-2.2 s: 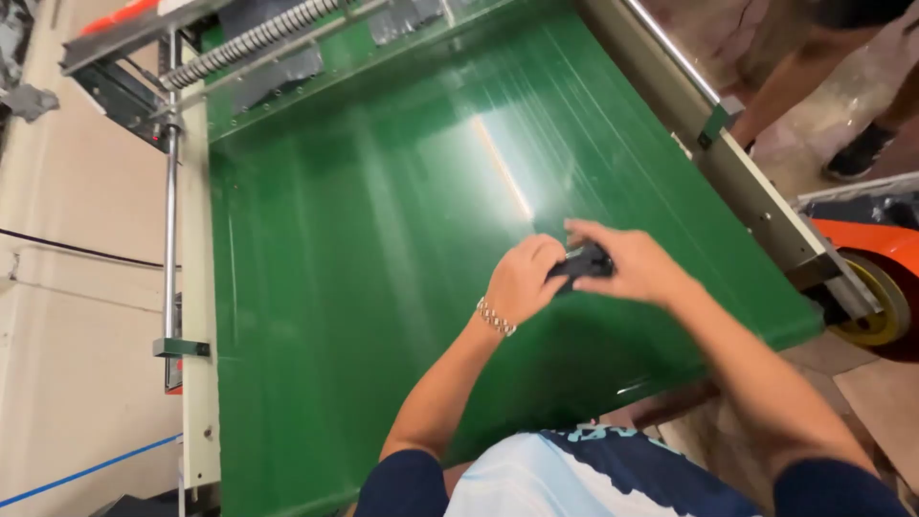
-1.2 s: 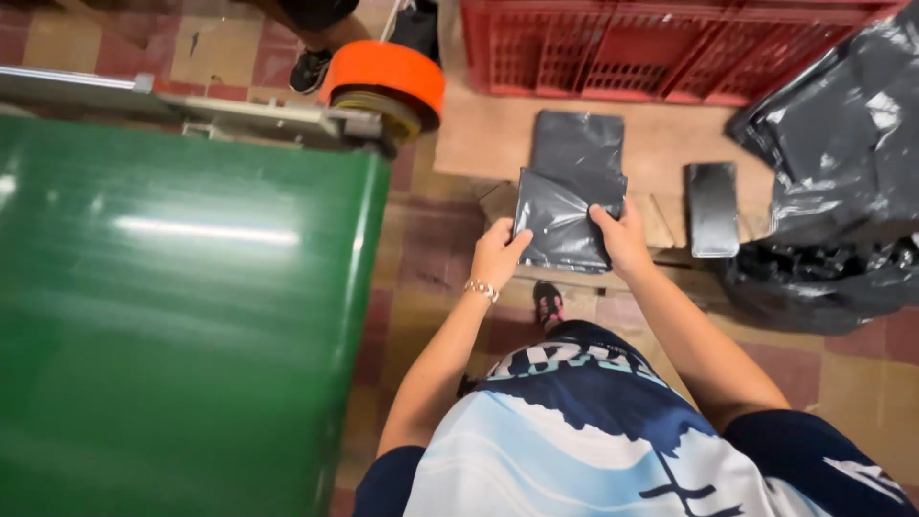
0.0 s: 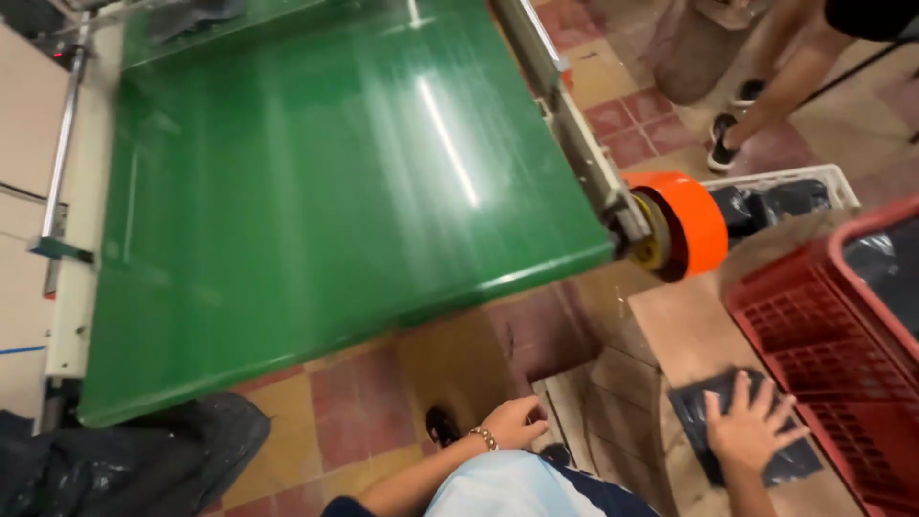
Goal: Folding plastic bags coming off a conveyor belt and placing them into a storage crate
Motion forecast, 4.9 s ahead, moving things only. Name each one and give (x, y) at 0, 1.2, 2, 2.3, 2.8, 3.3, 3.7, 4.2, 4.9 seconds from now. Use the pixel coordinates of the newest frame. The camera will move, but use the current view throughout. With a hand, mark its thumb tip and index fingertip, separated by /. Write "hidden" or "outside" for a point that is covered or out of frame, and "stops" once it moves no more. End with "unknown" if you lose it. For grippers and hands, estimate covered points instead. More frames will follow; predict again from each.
black plastic bag: hidden outside outside outside outside outside (369, 189) (361, 201) (411, 203)
left hand: (547, 425)/(541, 421) (283, 306)/(284, 300) (310, 268)/(309, 262) (308, 261)/(306, 255) (338, 270)/(331, 255) (382, 321)/(373, 268) (384, 313)/(384, 309) (350, 317)/(357, 313) (326, 147)/(322, 149)
right hand: (709, 389)/(745, 371) (426, 269)/(435, 249) (445, 238)/(450, 230) (442, 233)/(446, 228) (439, 214)/(445, 201) (461, 215)/(488, 199) (477, 272)/(514, 271) (489, 281)/(516, 241) (426, 129)/(431, 118)

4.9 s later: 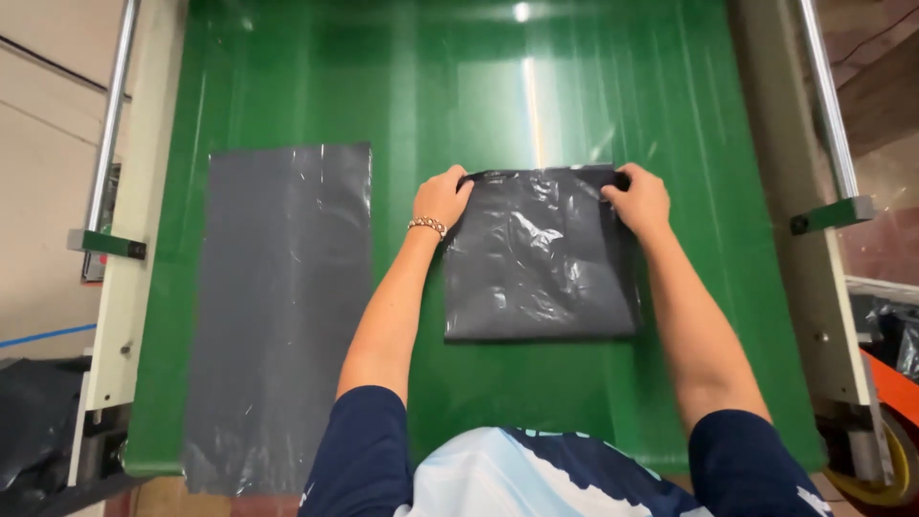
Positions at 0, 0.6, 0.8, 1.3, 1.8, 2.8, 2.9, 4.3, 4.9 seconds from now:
black plastic bag: (540, 256) (544, 258) (540, 287) (537, 295) (527, 296) (587, 319) (588, 322) (546, 314) (546, 314)
black plastic bag: (280, 316) (280, 316) (280, 316) (280, 316) (280, 316) (280, 316) (280, 316) (294, 237) (310, 232)
left hand: (474, 185)/(465, 182) (453, 225)/(495, 234) (422, 240)/(465, 250) (456, 291)/(434, 259) (506, 334)/(485, 276) (545, 292)/(531, 292) (544, 293)/(530, 294) (213, 180)/(207, 172) (266, 210)/(264, 203)
right hand: (604, 190)/(615, 175) (599, 191)/(600, 180) (620, 283)/(618, 284) (605, 338)/(612, 323) (556, 291)/(583, 241) (605, 338)/(588, 332) (606, 344)/(602, 351) (345, 176)/(349, 172) (362, 172)/(374, 156)

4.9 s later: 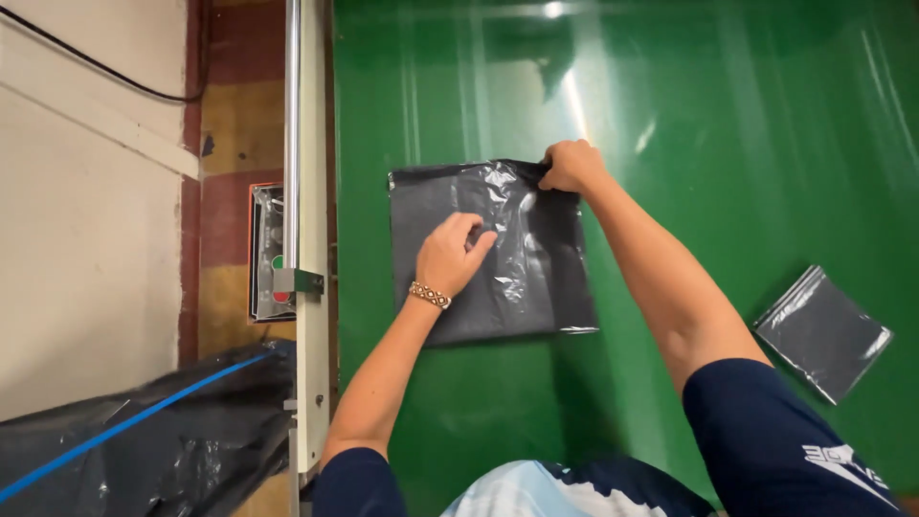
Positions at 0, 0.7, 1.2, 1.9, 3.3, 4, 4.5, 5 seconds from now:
black plastic bag: (495, 251) (493, 299) (489, 304) (529, 357) (849, 348) (854, 367) outside outside
left hand: (497, 235)/(481, 226) (405, 278)/(379, 261) (462, 322)/(431, 275) (516, 386)/(503, 384) (801, 298)/(777, 294) (818, 319)/(811, 301) outside outside
right hand: (541, 184)/(548, 166) (568, 323)/(563, 318) (514, 313)/(526, 254) (508, 421)/(501, 407) (867, 365)/(900, 333) (869, 381)/outside outside outside

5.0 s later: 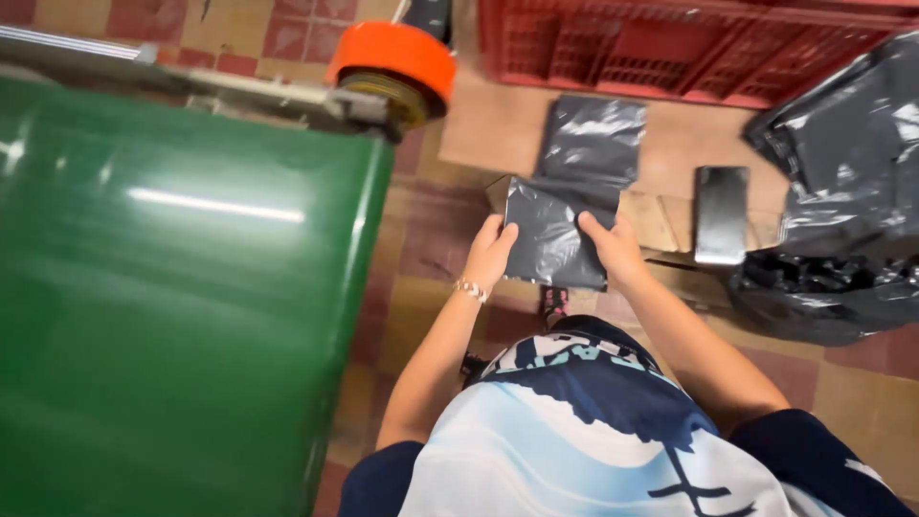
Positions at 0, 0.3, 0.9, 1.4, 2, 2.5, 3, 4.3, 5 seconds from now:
black plastic bag: (557, 234) (606, 154) (592, 154) (595, 152) (581, 160) (592, 170) stops
left hand: (519, 223)/(508, 215) (572, 142)/(562, 146) (560, 138)/(547, 154) (548, 151)/(534, 143) (551, 188)/(546, 175) (532, 253)/(532, 256) (365, 442)/(372, 437) outside (260, 485)/(250, 478)
right hand: (574, 209)/(581, 208) (640, 129)/(649, 121) (626, 158)/(640, 136) (636, 135)/(664, 100) (605, 142)/(617, 95) (563, 186)/(571, 134) (449, 283)/(450, 246) (283, 362)/(279, 345) (294, 299)/(292, 289)

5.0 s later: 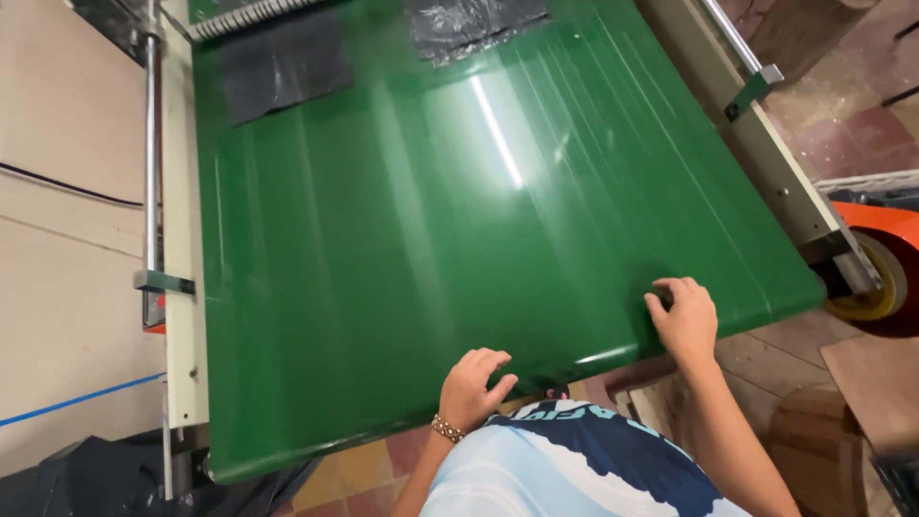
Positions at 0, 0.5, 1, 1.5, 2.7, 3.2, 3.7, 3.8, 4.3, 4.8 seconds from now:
black plastic bag: (477, 22) (477, 22) (591, 216) (581, 196) (538, 122) (549, 136) (560, 138) (561, 144) (557, 149) (578, 185)
left hand: (513, 375)/(508, 361) (517, 354)/(508, 335) (568, 390)/(550, 346) (548, 354)/(550, 347) (491, 142)/(478, 138) (435, 189)/(472, 191) (491, 243)/(490, 215) (486, 237)/(490, 219) (503, 240)/(497, 237) (567, 238)/(556, 245)
right hand: (651, 296)/(656, 288) (657, 259)/(676, 243) (659, 307)/(705, 298) (681, 279)/(698, 244) (562, 126)/(582, 113) (610, 160)/(608, 154) (621, 183)/(611, 160) (623, 181)/(612, 163) (617, 207)/(607, 187) (569, 286)/(552, 269)

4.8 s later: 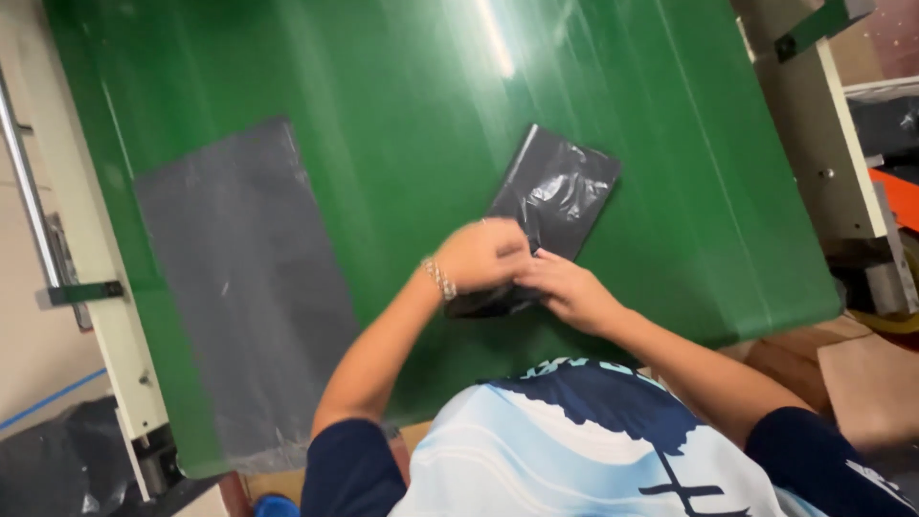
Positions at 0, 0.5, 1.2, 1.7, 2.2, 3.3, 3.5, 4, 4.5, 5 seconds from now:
black plastic bag: (543, 215) (565, 192) (537, 190) (519, 209) stops
black plastic bag: (251, 294) (251, 294) (251, 294) (251, 294) (262, 308) (304, 219) (303, 219) (281, 253) (269, 265) (269, 263)
left hand: (533, 258)/(522, 257) (517, 180)/(498, 194) (438, 298)/(417, 285) (329, 462)/(281, 427) (266, 455)/(267, 446) (156, 191)/(151, 188) (144, 197)/(116, 195) (119, 255)/(180, 244) (212, 280)/(167, 257) (212, 345)/(182, 307)
right hand: (538, 295)/(518, 280) (607, 208)/(597, 213) (497, 236)/(488, 186) (391, 449)/(323, 436) (332, 441)/(321, 428) (269, 155)/(270, 111) (283, 154)/(295, 130) (279, 251)/(263, 254) (237, 309)/(233, 278) (276, 270)/(271, 223)

